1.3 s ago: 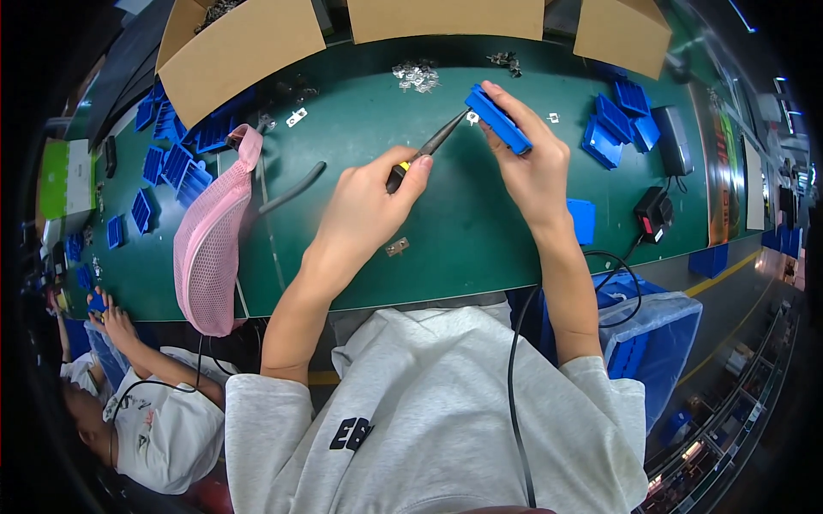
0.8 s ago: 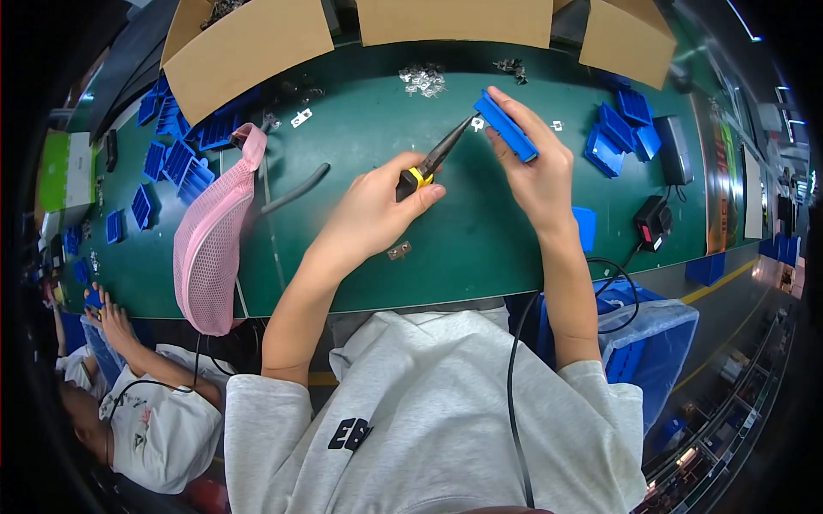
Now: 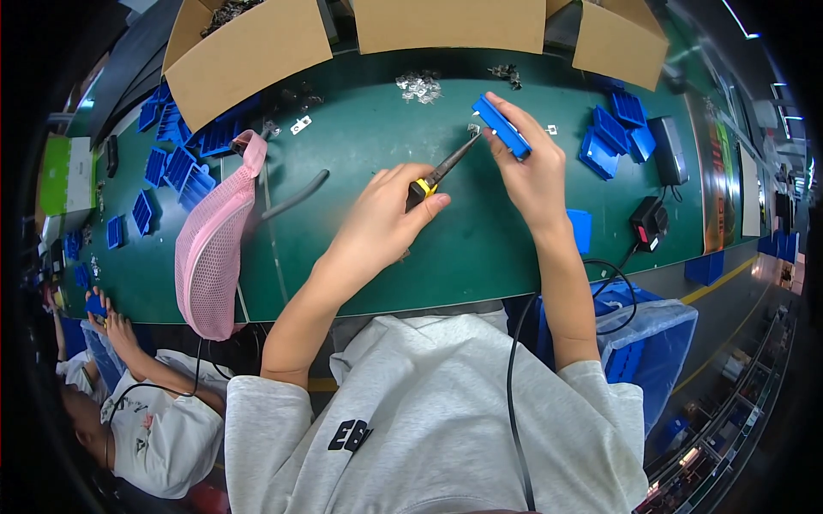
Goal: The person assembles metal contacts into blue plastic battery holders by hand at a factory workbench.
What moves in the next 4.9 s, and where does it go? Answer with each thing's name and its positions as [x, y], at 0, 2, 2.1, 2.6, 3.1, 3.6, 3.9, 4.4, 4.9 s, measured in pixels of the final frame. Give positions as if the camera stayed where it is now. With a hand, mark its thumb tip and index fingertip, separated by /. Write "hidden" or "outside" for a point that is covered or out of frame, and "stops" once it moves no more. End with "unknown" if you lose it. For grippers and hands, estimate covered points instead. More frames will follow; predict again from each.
blue plastic battery holder: [502, 126] [490, 131] stops
left hand: [446, 199]/[431, 177] [444, 198]/[428, 176] [444, 197]/[428, 176] [439, 205]/[433, 187] [438, 201]/[432, 185] [439, 197]/[430, 184] [439, 197]/[433, 186] [446, 205]/[440, 202] [445, 198]/[430, 208]

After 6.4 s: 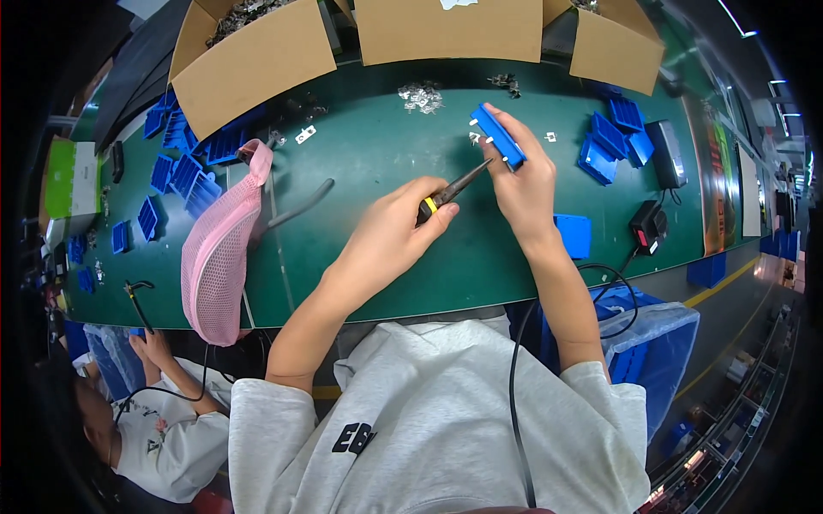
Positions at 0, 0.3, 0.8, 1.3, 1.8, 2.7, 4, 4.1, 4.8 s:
blue plastic battery holder: [499, 136] [499, 136] [495, 139] [492, 136] [493, 135] [489, 137] [562, 154] [571, 164] [563, 146]
yellow and black needle-nose pliers: [436, 200] [435, 202] [439, 207] [439, 203] [442, 203] [447, 208] [395, 165] [402, 173] [419, 194]
left hand: [457, 209]/[443, 192] [453, 212]/[440, 194] [454, 213]/[442, 195] [454, 213]/[440, 197] [458, 210]/[442, 194] [461, 212]/[449, 207] [407, 169]/[395, 150] [412, 180]/[401, 158] [431, 207]/[425, 175]
right hand: [485, 142]/[495, 113] [486, 142]/[497, 112] [483, 145]/[494, 114] [486, 147]/[492, 114] [492, 151]/[493, 113] [495, 149]/[492, 116] [554, 123]/[520, 111] [553, 130]/[528, 122] [543, 136]/[538, 128]

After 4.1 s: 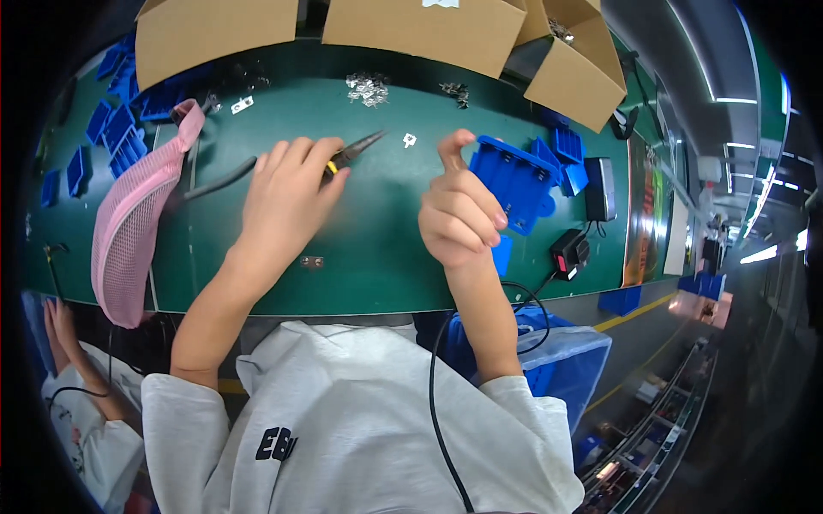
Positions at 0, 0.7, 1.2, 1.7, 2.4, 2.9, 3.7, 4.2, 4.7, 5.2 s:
blue plastic battery holder: [511, 182] [505, 163] [501, 165] [434, 172] [416, 144] [406, 148] [268, 253] [164, 317] [180, 332] [236, 319]
yellow and black needle-nose pliers: [334, 162] [352, 187] [349, 187] [339, 171] [326, 164] [328, 177] stops
left hand: [341, 172]/[336, 147] [355, 204]/[356, 169] [354, 203]/[355, 168] [352, 195]/[344, 158] [332, 147]/[324, 132] [388, 158]/[384, 129] [301, 295]/[270, 293] [161, 337]/[157, 319] [201, 347]/[188, 344] [257, 343]/[242, 328]
right hand: [498, 146]/[478, 133] [486, 150]/[484, 141] [487, 151]/[476, 139] [489, 172]/[468, 143] [420, 146]/[428, 134] [432, 148]/[426, 126] [283, 303]/[296, 237] [290, 318]/[268, 316] [271, 371]/[247, 350] [255, 336]/[246, 311]

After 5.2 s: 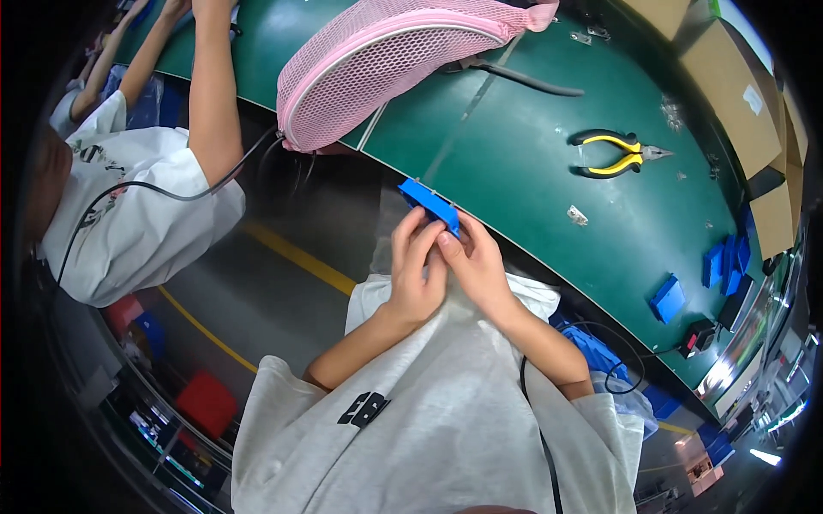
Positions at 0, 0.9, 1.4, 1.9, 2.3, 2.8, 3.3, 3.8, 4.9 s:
blue plastic battery holder: [431, 207] [433, 211] [433, 214] [438, 214] [436, 216] [436, 220] [436, 220] [437, 222] [460, 234]
left hand: [435, 244]/[436, 220] [423, 203]/[424, 193] [424, 204]/[421, 194] [429, 196]/[433, 191] [423, 193]/[431, 201] [425, 194]/[428, 209] [427, 192]/[429, 210] [435, 190]/[434, 208] [452, 221]/[451, 213]
right hand: [444, 236]/[443, 206] [440, 227]/[437, 212] [435, 229]/[439, 215] [438, 214]/[430, 214] [442, 213]/[426, 214] [442, 215]/[425, 218] [445, 214]/[424, 224] [455, 200]/[430, 214] [469, 237]/[460, 229]

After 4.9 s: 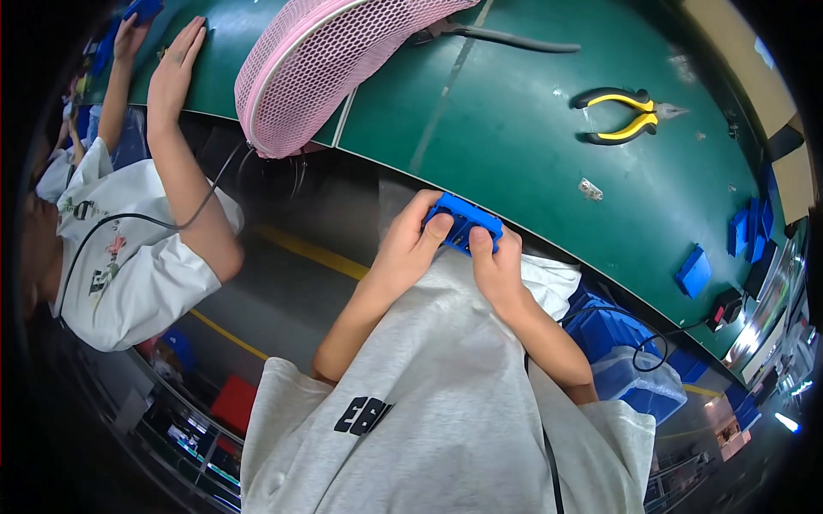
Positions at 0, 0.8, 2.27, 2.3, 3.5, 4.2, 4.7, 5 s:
blue plastic battery holder: [463, 225] [467, 230] [472, 240] [474, 240] [516, 259] [517, 262] [483, 273] [496, 281]
left hand: [451, 214]/[452, 202] [451, 215]/[451, 206] [457, 230]/[457, 221] [458, 233]/[458, 222] [511, 250]/[509, 224] [513, 236]/[510, 213] [471, 267]/[474, 253] [482, 283]/[484, 262]
right hand: [472, 228]/[464, 217] [475, 227]/[466, 221] [479, 232]/[472, 223] [481, 234]/[473, 223] [532, 257]/[514, 240] [529, 252]/[510, 238] [492, 301]/[491, 262] [519, 305]/[503, 269]

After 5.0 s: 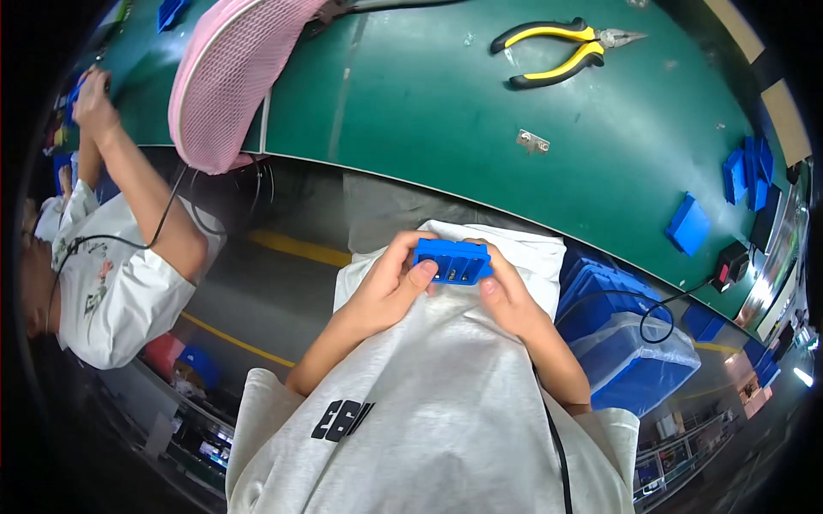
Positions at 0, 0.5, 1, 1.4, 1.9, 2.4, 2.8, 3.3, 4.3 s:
blue plastic battery holder: [453, 261] [415, 236] [446, 242] [486, 242] [488, 239] [491, 243] stops
left hand: [435, 266]/[439, 242] [397, 235]/[402, 221] [421, 238]/[435, 228] [474, 243]/[483, 228] [482, 235]/[484, 205] [485, 236]/[481, 205] [484, 242]/[480, 213] [484, 238]/[482, 213] [485, 233]/[484, 207]
right hand: [479, 284]/[463, 247] [502, 261]/[491, 249] [493, 264]/[478, 222] [493, 241]/[486, 216] [493, 236]/[481, 220] [496, 241]/[479, 229] [494, 244]/[475, 236] [496, 239]/[475, 240] [497, 239]/[474, 240]

